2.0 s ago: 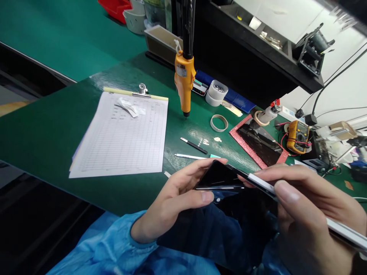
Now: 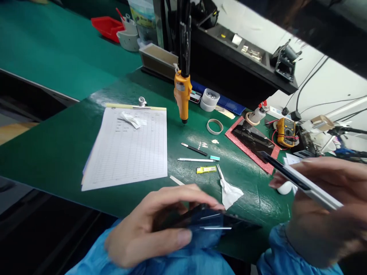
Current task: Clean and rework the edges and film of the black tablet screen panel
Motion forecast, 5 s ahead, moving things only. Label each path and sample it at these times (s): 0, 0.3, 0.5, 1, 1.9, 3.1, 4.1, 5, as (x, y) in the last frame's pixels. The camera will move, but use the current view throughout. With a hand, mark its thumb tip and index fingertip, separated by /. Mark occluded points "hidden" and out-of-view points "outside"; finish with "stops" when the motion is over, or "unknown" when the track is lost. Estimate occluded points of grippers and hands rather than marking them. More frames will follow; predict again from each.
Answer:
black tablet screen panel: (204, 227) (173, 255) outside hidden outside (129, 246) (114, 262) (116, 263)
white marker pen with black tip: hidden (243, 182) (239, 170) (229, 161) stops
flat white plastic pry stick: (178, 181) (178, 181) (178, 181) (178, 181) hidden (161, 197) (150, 203) (153, 206)

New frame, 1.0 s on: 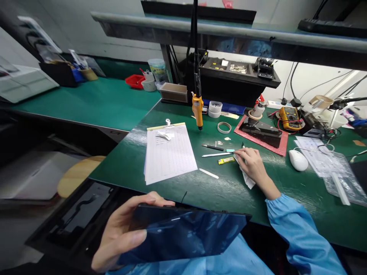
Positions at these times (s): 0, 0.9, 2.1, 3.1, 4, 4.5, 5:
black tablet screen panel: (183, 233) (157, 213) (196, 176) (195, 175) (195, 178) stops
flat white plastic pry stick: (209, 173) hidden (202, 169) (199, 166) (201, 169) stops
left hand: (148, 216)/(149, 200) (140, 199)/(134, 184) (199, 176)/(190, 153) (199, 176)/(192, 152) (200, 181)/(192, 156) stops
right hand: (228, 159)/(229, 153) (211, 157)/(214, 156) (194, 185)/(197, 170) (210, 167)/(192, 166) (211, 172)/(193, 167) (210, 171)/(190, 166) (210, 173)/(190, 166)

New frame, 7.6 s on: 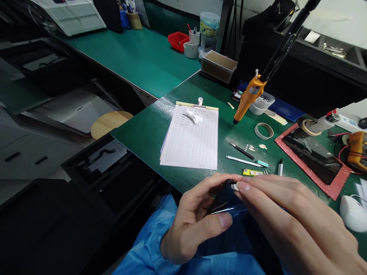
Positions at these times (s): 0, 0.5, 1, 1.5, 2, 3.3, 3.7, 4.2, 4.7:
black tablet screen panel: (238, 225) (236, 222) (234, 221) (230, 219) (229, 223) stops
flat white plastic pry stick: (235, 187) (260, 197) (257, 198) hidden hidden (245, 200) (250, 202) (250, 202) hidden
left hand: (243, 220)/(245, 179) (231, 207)/(230, 164) (231, 206)/(228, 164) (226, 204)/(227, 165) (233, 210)/(227, 167) (227, 210)/(229, 173) (229, 212)/(227, 169) (227, 211)/(227, 168) (222, 211)/(221, 170)
right hand: (246, 205)/(224, 191) (255, 198)/(221, 179) (252, 203)/(220, 181) (239, 204)/(215, 181) unknown

